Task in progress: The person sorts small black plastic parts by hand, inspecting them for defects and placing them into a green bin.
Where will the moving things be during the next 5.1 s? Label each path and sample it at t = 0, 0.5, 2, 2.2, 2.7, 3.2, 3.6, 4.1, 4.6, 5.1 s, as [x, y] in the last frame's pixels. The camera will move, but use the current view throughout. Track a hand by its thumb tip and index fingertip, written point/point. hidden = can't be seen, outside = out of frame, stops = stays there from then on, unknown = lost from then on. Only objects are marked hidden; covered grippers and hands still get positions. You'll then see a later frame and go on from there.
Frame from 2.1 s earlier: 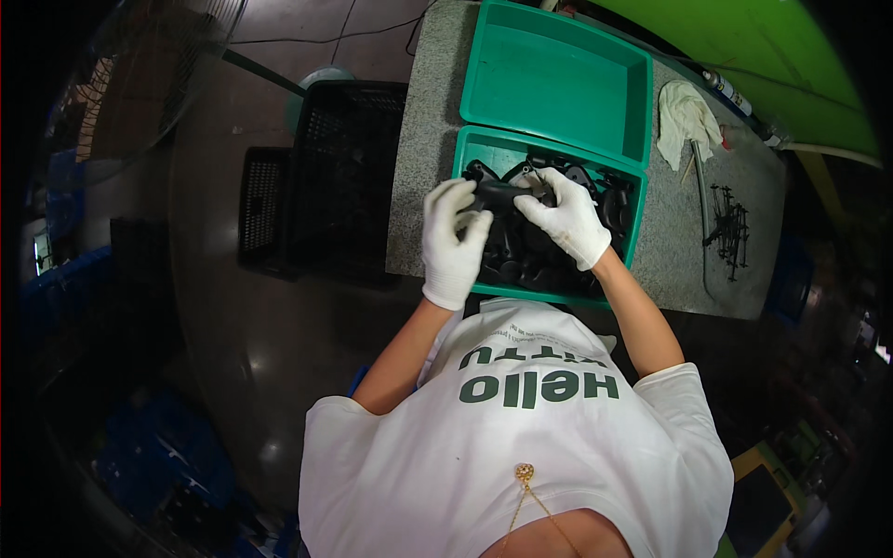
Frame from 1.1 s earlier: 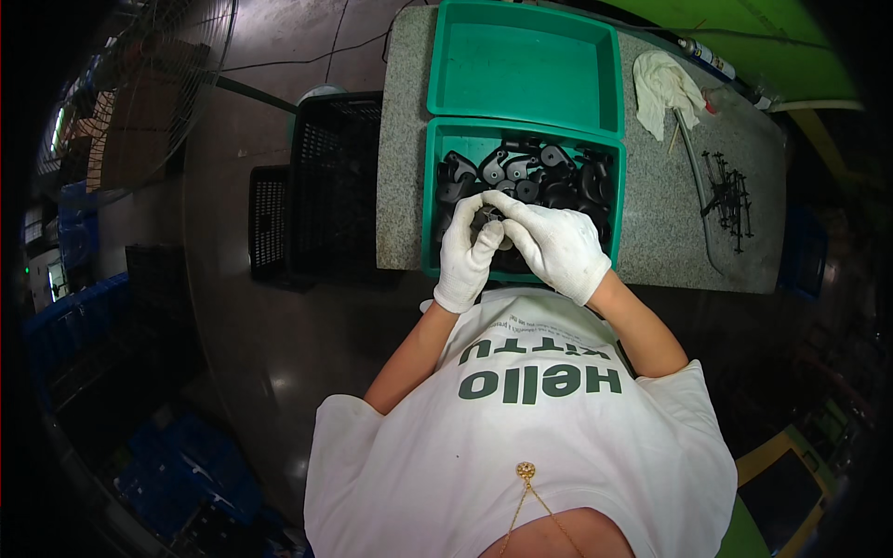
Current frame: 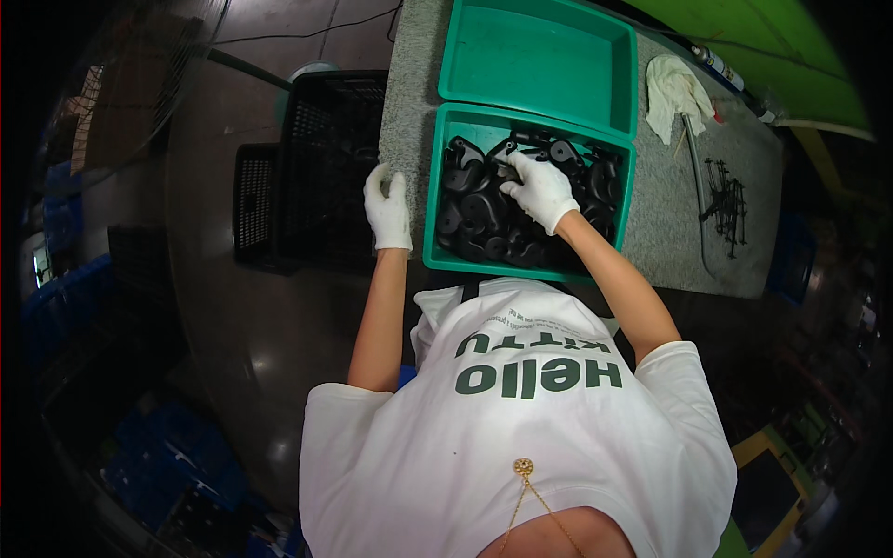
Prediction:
black plastic caster part: [507, 170] [515, 187] [505, 213] [503, 212] [343, 190] hidden hidden hidden hidden hidden
black plastic caster part: hidden hidden [511, 147] [511, 147] [497, 140] [500, 184] [490, 196] [493, 204] [498, 217] [493, 218]
left hand: [398, 174]/[387, 165] [506, 190]/[504, 177] [511, 215]/[503, 194] [506, 213]/[499, 192] [330, 176]/[321, 179] [499, 211]/[481, 182] [496, 214]/[460, 192] [494, 211]/[485, 184] [507, 226]/[498, 195] [502, 222]/[490, 199]
right hand: [505, 187]/[504, 167] [526, 191]/[532, 174] [523, 223]/[512, 190] [519, 216]/[512, 186] [497, 151]/[510, 139] [508, 167]/[515, 156] [499, 190]/[513, 179] [535, 196]/[521, 181] [524, 231]/[512, 195] [519, 226]/[510, 194]

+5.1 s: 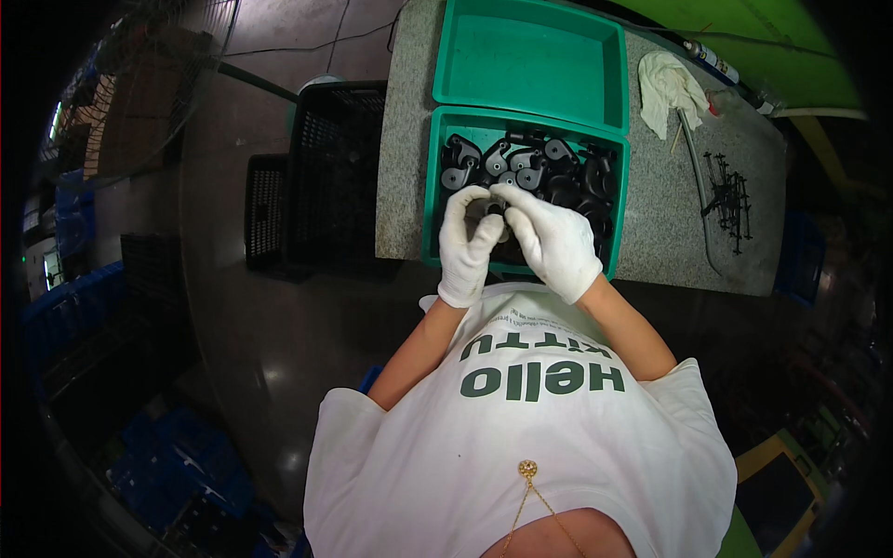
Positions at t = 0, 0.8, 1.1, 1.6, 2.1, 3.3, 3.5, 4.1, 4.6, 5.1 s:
black plastic caster part: [487, 211] [368, 172] hidden hidden hidden hidden hidden hidden hidden hidden
black plastic caster part: [495, 163] [497, 172] [494, 191] [477, 198] [479, 193] [475, 210] [474, 209] [351, 184] hidden hidden
black plastic caster part: [453, 177] [453, 177] [453, 177] [453, 177] [453, 177] [453, 177] [453, 177] [453, 177] [480, 184] [488, 197]
left hand: [495, 214]/[484, 193] [362, 177]/[357, 175] [348, 175]/[343, 172] [487, 198]/[470, 174] [478, 200]/[483, 172] [483, 213]/[476, 191] [481, 210]/[473, 189] [340, 174]/[330, 178] [463, 185]/[468, 175] [492, 206]/[492, 185]
right hand: [511, 216]/[502, 185] [487, 187]/[500, 162] [495, 182]/[502, 189] [499, 179]/[486, 195] [506, 200]/[498, 177] [494, 226]/[479, 188] [495, 217]/[485, 186] [468, 160]/[486, 145] [494, 192]/[495, 173] [520, 200]/[513, 175]

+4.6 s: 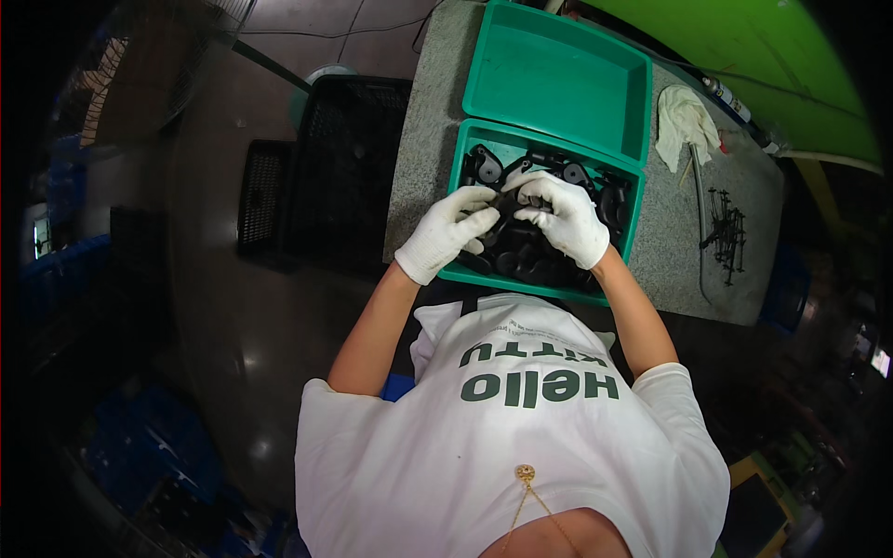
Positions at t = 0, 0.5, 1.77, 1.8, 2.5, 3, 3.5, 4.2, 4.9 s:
black plastic caster part: [505, 205] [514, 221] [357, 190] [356, 191] hidden hidden hidden hidden hidden
black plastic caster part: [471, 232] [471, 232] [471, 232] [471, 237] [498, 216] [497, 226] [490, 229] [343, 198] hidden
black plastic caster part: [469, 173] [469, 173] [469, 173] [469, 173] [469, 173] [469, 173] [469, 173] [482, 156] [494, 209]
left hand: [489, 205]/[491, 193] [519, 231]/[516, 207] [361, 181]/[349, 182] [357, 180]/[345, 182] [502, 229]/[492, 204] [511, 232]/[502, 208] [503, 234]/[492, 212] [340, 188]/[331, 188] [497, 218]/[486, 189]
right hand: [518, 215]/[521, 197] [547, 229]/[541, 202] [476, 241]/[483, 225] [469, 248]/[476, 230] [505, 226]/[517, 214] [524, 240]/[516, 206] [517, 237]/[506, 210] [483, 166]/[492, 156] [510, 229]/[507, 237]

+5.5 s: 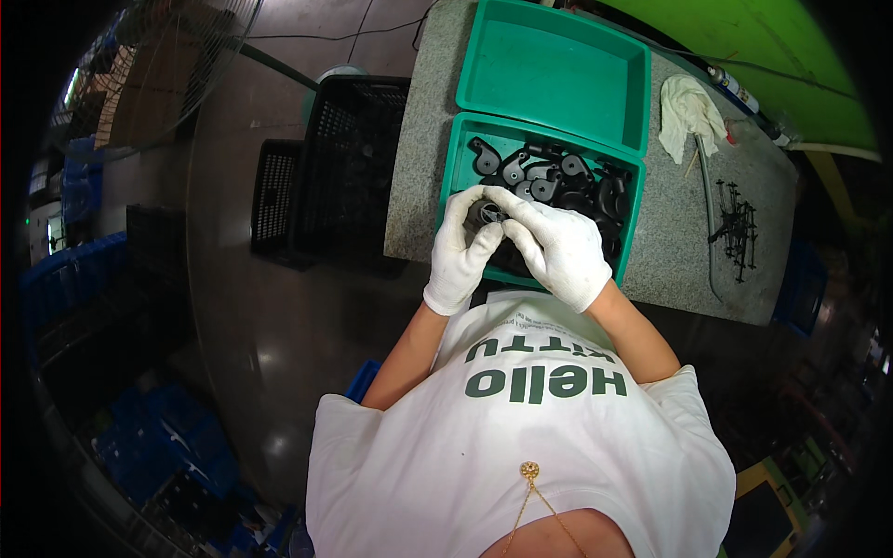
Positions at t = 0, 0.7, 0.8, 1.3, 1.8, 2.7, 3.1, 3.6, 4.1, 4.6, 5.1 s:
black plastic caster part: [487, 215] [476, 218] [472, 214] [357, 177] hidden hidden hidden hidden hidden hidden hidden
black plastic caster part: [487, 160] [487, 160] [487, 160] [483, 152] [497, 159] [501, 227] [491, 232] [367, 197] hidden hidden hidden
left hand: [497, 224]/[487, 190] [491, 222]/[480, 196] [484, 219]/[474, 196] [347, 174]/[345, 178] [443, 181]/[445, 169] [513, 230]/[508, 202] [507, 234]/[498, 209] [355, 177]/[349, 180] [389, 195]/[391, 189] [459, 203]/[479, 197] [494, 222]/[494, 203]
right hand: [507, 227]/[498, 190] [499, 228]/[484, 198] [495, 220]/[482, 193] [479, 164]/[492, 148] [491, 166]/[497, 148] [524, 236]/[515, 204] [518, 242]/[503, 209] [489, 218]/[496, 202] [487, 211]/[486, 198] [512, 220]/[512, 201] [513, 227]/[505, 198]

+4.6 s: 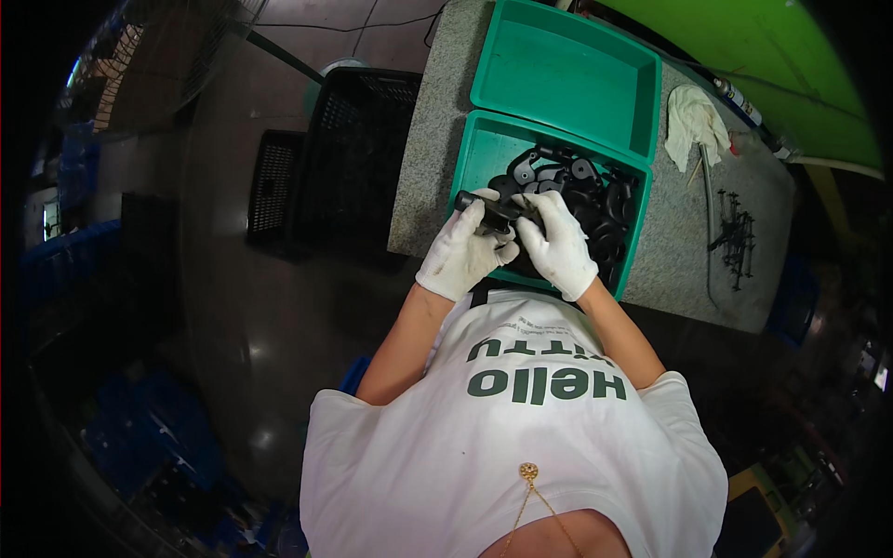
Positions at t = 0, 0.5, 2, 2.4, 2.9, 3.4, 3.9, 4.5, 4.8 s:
black plastic caster part: [493, 211] [494, 219] [361, 187] hidden hidden hidden hidden hidden hidden
black plastic caster part: [547, 152] [547, 152] [520, 155] [533, 159] [510, 198] [506, 216] [475, 213] [362, 165] hidden
left hand: [472, 199]/[492, 195] [507, 220]/[506, 201] [348, 173]/[344, 176] [443, 176]/[438, 161] [515, 206]/[513, 184] [516, 217]/[510, 195] [469, 203]/[470, 195] [348, 164]/[348, 162] [430, 158]/[433, 148]
right hand: [524, 220]/[523, 201] [527, 226]/[520, 197] [538, 159]/[530, 151] [543, 174]/[539, 154] [541, 201]/[541, 174] [530, 228]/[521, 193] [526, 213]/[525, 194] [553, 182]/[561, 169] [551, 189]/[557, 174]

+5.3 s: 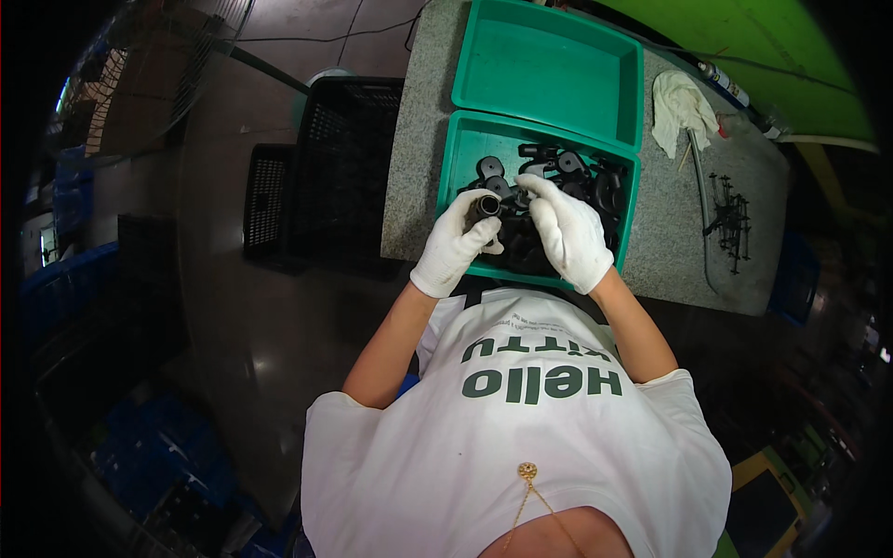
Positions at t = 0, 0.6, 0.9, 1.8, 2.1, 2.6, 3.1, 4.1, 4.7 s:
black plastic caster part: [486, 209] [490, 228] [484, 230] [394, 204] [343, 189] hidden hidden hidden hidden
black plastic caster part: [498, 186] [498, 186] [498, 186] [498, 186] [497, 179] [501, 201] [498, 225] [498, 231] [377, 197]
left hand: [498, 217]/[496, 198] [502, 234]/[494, 206] [499, 235]/[485, 207] [360, 181]/[396, 190] [317, 182]/[330, 181] [495, 228]/[478, 193] [497, 236]/[487, 201] [503, 239]/[498, 211] [361, 182]/[363, 177]
right hand: [527, 209]/[524, 182] [512, 243]/[500, 203] [509, 244]/[496, 206] [516, 208]/[514, 184] [507, 198]/[516, 181] [506, 206]/[515, 203] [527, 225]/[523, 207] [517, 251]/[505, 209] [523, 181]/[519, 169]

